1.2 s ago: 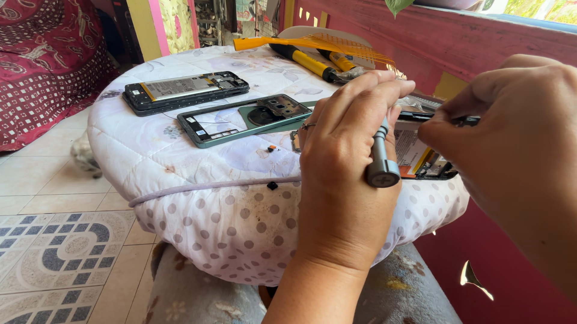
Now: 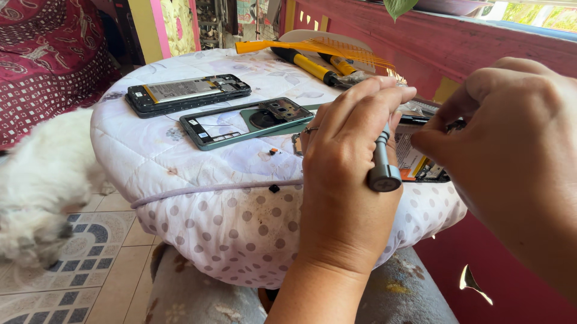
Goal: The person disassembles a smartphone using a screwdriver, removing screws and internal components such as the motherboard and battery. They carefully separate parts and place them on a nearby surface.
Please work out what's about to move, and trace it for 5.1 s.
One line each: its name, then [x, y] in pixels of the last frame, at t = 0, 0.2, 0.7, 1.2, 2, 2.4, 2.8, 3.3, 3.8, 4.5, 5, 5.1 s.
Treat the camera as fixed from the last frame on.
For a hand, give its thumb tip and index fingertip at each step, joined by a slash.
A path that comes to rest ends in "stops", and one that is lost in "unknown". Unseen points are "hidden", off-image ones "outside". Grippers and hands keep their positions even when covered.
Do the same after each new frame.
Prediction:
gray precision screwdriver: [381, 157] [380, 158] [382, 158] [380, 155] [383, 159] [387, 162] [382, 161] [386, 164] [389, 164] [413, 149] [425, 166] [428, 165]
opened smartphone chassis with orange-labeled battery: [410, 149] [410, 150] [414, 147] [413, 147] [413, 146] [414, 146] [414, 147] [413, 146] [414, 148] [416, 140] [430, 147] [434, 144]
left hand: [391, 118]/[403, 98] [391, 118]/[402, 97] [389, 121]/[404, 94] [390, 114]/[404, 91] [389, 124]/[405, 98] [395, 126]/[410, 100] [388, 126]/[401, 99] [389, 136]/[404, 98] [384, 142]/[403, 103] [405, 153]/[402, 107] [403, 156]/[412, 128] [406, 152]/[415, 133]
right hand: [419, 137]/[448, 122] [422, 138]/[447, 122] [466, 111]/[471, 99] [442, 112]/[443, 100] [462, 120]/[460, 109] [465, 119]/[462, 114] [466, 102]/[458, 100] [436, 123]/[455, 117] [440, 128]/[474, 138] [425, 136]/[459, 144] [439, 136]/[472, 148] [443, 137]/[469, 148]

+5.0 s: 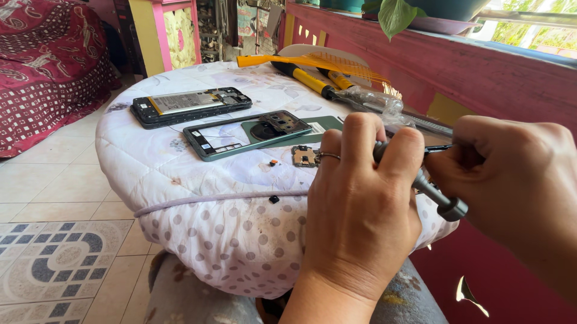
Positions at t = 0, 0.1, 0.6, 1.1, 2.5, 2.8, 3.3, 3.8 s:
gray precision screwdriver: [420, 183] [424, 182] [421, 188] [422, 192] [424, 194] [426, 194] stops
opened smartphone chassis with orange-labeled battery: [425, 164] [428, 162] [433, 165] [431, 169] [431, 169] [432, 170] [440, 173] [439, 172]
left hand: [400, 172]/[408, 147] [403, 169]/[411, 152] [404, 184]/[412, 154] [402, 178]/[413, 157] [409, 182]/[413, 161] [409, 176]/[415, 159] [413, 179]/[419, 170] [415, 177]/[422, 165]
right hand: [433, 153]/[464, 166] [437, 155]/[462, 165] [499, 146]/[483, 162] [452, 160]/[458, 161] [485, 147]/[483, 149] [466, 154]/[475, 158] [474, 158]/[483, 171] [467, 156]/[469, 179]

